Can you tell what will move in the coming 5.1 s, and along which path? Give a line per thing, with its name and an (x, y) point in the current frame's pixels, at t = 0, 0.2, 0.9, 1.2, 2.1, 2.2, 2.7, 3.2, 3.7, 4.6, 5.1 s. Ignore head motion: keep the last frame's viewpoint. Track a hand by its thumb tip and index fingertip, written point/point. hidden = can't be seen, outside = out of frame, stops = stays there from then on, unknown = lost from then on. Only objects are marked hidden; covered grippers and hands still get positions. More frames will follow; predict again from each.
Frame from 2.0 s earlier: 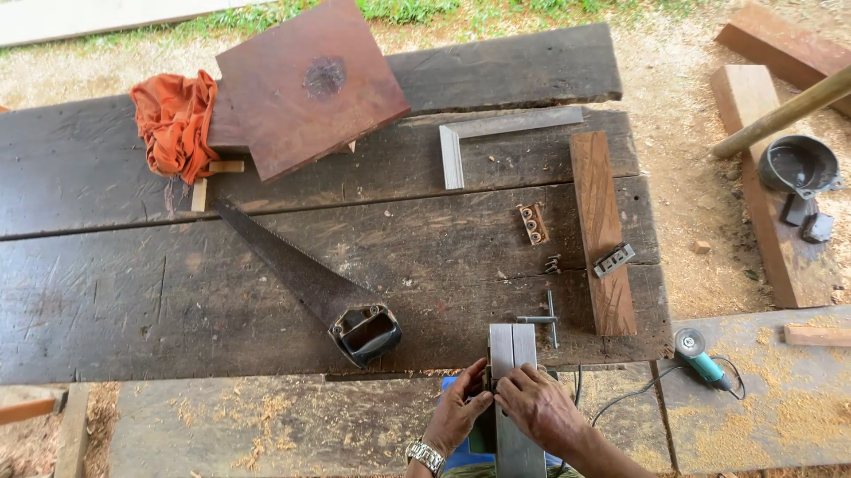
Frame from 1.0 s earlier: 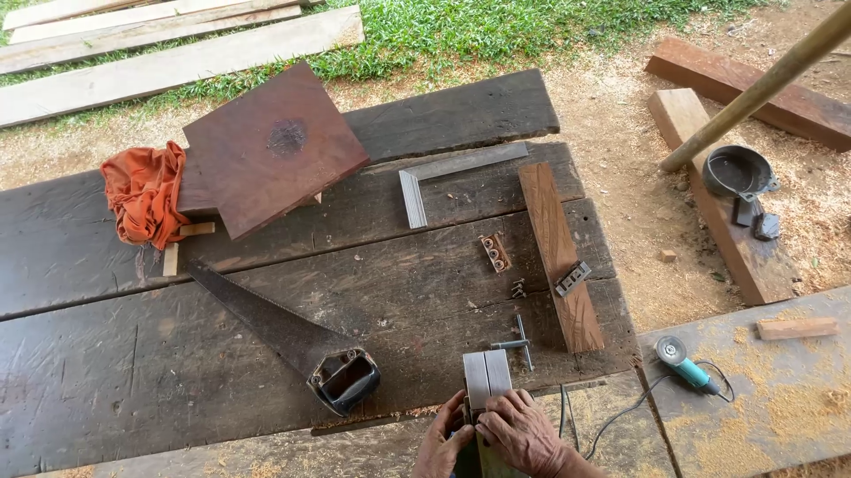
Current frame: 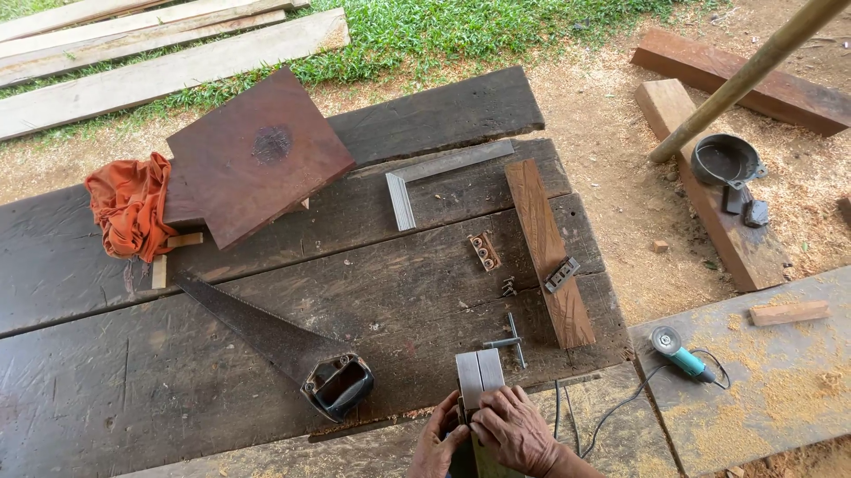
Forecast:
green electric planer: (485, 418) (485, 419) (485, 419) (489, 416) (504, 398) (507, 396) (504, 393) (501, 392) (500, 393) (497, 400) (496, 413)
left hand: (466, 421)/(458, 394) (466, 421)/(458, 393) (465, 420)/(457, 393) (468, 419)/(459, 392) (480, 418)/(473, 384) (480, 417)/(475, 383) (479, 418)/(473, 383) stops
right hand: (474, 428)/(479, 419) (472, 428)/(478, 417) (467, 430)/(480, 419) (473, 429)/(481, 416) (496, 409)/(504, 399) (494, 407)/(504, 396) (496, 406)/(507, 397) (496, 408)/(499, 396) (495, 408)/(501, 397) (484, 418)/(486, 405) (479, 421)/(481, 407)

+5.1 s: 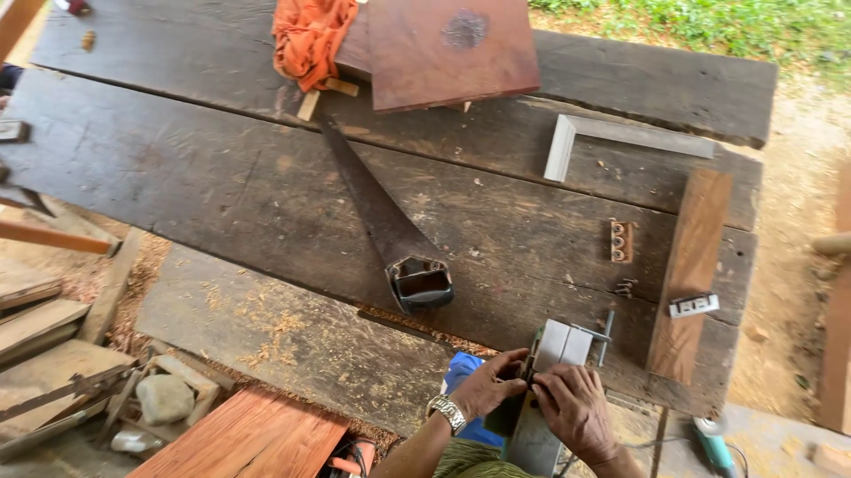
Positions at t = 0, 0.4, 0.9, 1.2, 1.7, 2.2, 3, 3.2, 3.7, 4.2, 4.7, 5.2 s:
small metal bolt: hidden hidden hidden hidden hidden hidden hidden hidden hidden hidden (633, 296) (614, 333)
right hand: (535, 388)/(542, 377) (535, 389)/(541, 379) (536, 388)/(542, 379) (535, 391)/(540, 381) (533, 394)/(539, 384) (538, 399)/(541, 389) (597, 350)/(596, 349) (640, 343)/(643, 338) (639, 351)/(641, 344) (625, 321)/(632, 322) (628, 301)/(639, 297) (618, 336)/(623, 335)

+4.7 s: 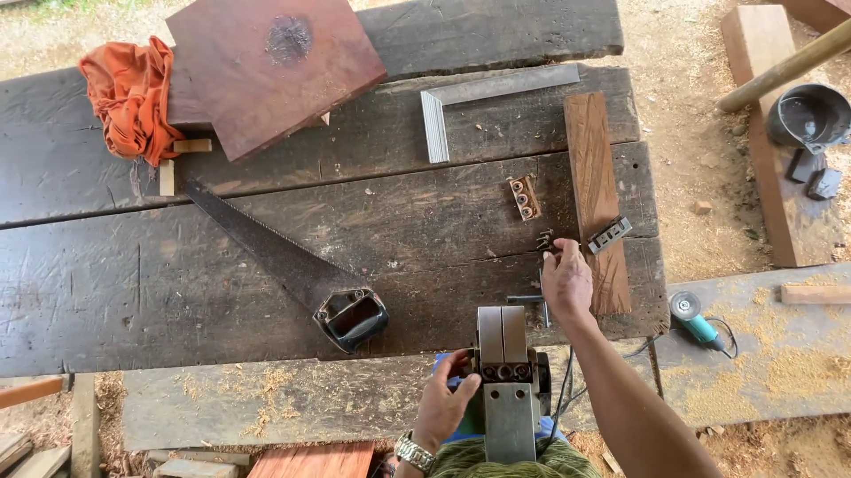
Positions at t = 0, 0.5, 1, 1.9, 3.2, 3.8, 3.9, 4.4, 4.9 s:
green electric planer: (505, 378) (506, 383) (506, 383) (492, 367) (500, 376) (504, 379) stops
small metal bolt: (552, 247) (543, 295) hidden hidden hidden hidden hidden hidden hidden
left hand: (475, 378)/(467, 356) (483, 379)/(469, 351) (486, 379)/(471, 349) (469, 363)/(461, 339) (481, 373)/(465, 343) (480, 375)/(469, 347) (482, 376)/(470, 348) (491, 387)/(463, 347) (485, 396)/(462, 351)
right hand: (548, 254)/(558, 245) (547, 297)/(553, 293) (514, 390)/(512, 376) (486, 367)/(502, 365) (496, 383)/(509, 372) (502, 386)/(507, 375) (502, 385)/(514, 377) (510, 390)/(513, 373) (510, 387)/(510, 369)

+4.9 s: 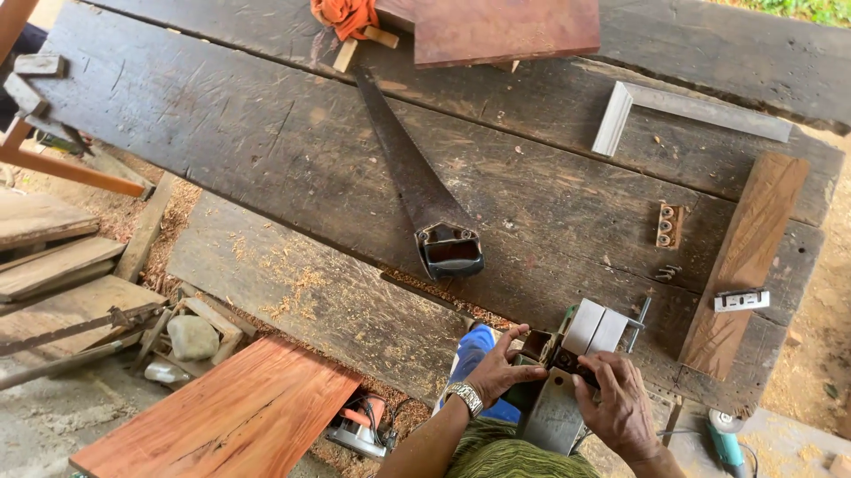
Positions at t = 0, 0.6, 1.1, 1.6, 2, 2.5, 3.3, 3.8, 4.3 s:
green electric planer: (564, 369) (519, 338) (499, 328) (500, 322) (499, 325) (496, 325) (500, 327) stops
left hand: (544, 375)/(527, 327) (496, 344)/(489, 306) (482, 333)/(477, 300) (477, 329)/(475, 297) (474, 328)/(476, 305) (471, 326)/(473, 307) (474, 330)/(477, 311) (475, 331)/(476, 314) (474, 333)/(479, 318)
right hand: (575, 379)/(583, 364) (532, 340)/(530, 326) (505, 325)/(507, 314) (504, 321)/(514, 318) (504, 324)/(511, 316) (499, 324)/(510, 318) (503, 324)/(508, 316) (500, 327)/(505, 319) (503, 331)/(509, 323)

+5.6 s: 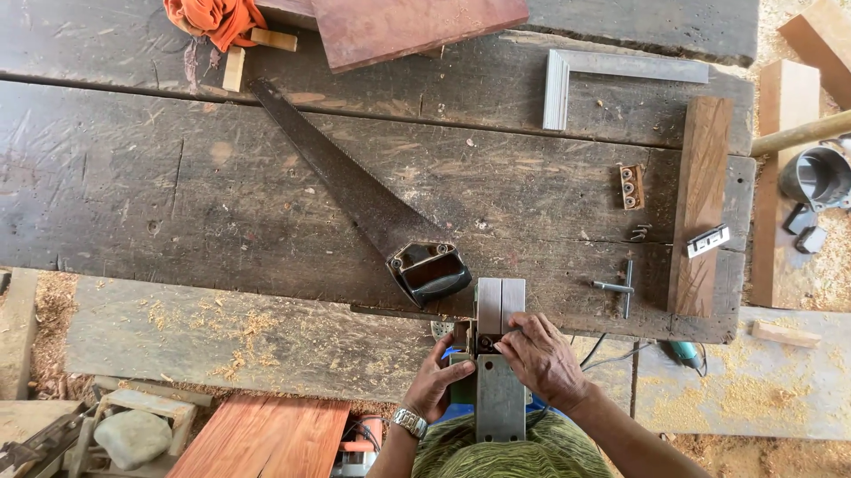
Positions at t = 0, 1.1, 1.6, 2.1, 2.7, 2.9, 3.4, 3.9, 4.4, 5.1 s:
green electric planer: (495, 353) (519, 345) (529, 337) (520, 324) (518, 330) (521, 330) (528, 324) stops
metal T-handle socket wrench: (621, 288) (621, 288) (621, 288) (590, 318) (586, 308) (580, 309) (560, 305) (560, 307) (561, 305) (556, 312)
left hand: (470, 367)/(457, 333) (516, 366)/(471, 335) (521, 346)/(462, 326) (517, 332)/(447, 314) (522, 320)/(470, 299) (520, 316)/(470, 298) (519, 317)/(477, 296) stops
right hand: (499, 351)/(507, 343) (534, 327)/(535, 318) (550, 310)/(550, 302) (593, 300)/(607, 302) (586, 300)/(585, 301) (570, 305)/(581, 301) (549, 307)/(540, 300) (551, 313)/(540, 304) (559, 313)/(536, 307) (534, 316)/(539, 312)

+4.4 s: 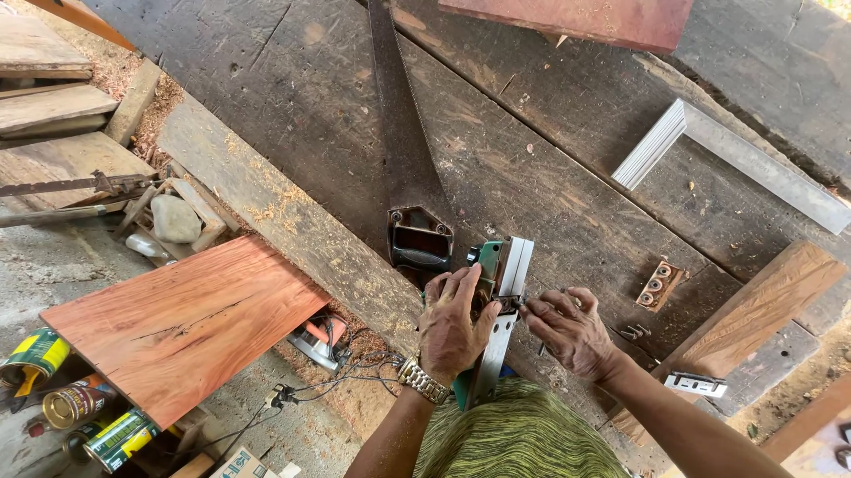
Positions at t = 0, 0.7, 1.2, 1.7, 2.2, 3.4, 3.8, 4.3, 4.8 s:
metal T-handle socket wrench: (541, 321) (535, 324) (532, 323) (540, 322) (528, 324) (519, 307) (535, 323) (530, 325) (523, 311)
right hand: (539, 328)/(521, 309) (518, 316)/(524, 316) (516, 317)/(523, 318) (526, 315)/(530, 316) (514, 327)/(506, 308) (503, 306)/(509, 308) (523, 316)/(525, 313) (521, 316)/(508, 308) (512, 312)/(514, 316)

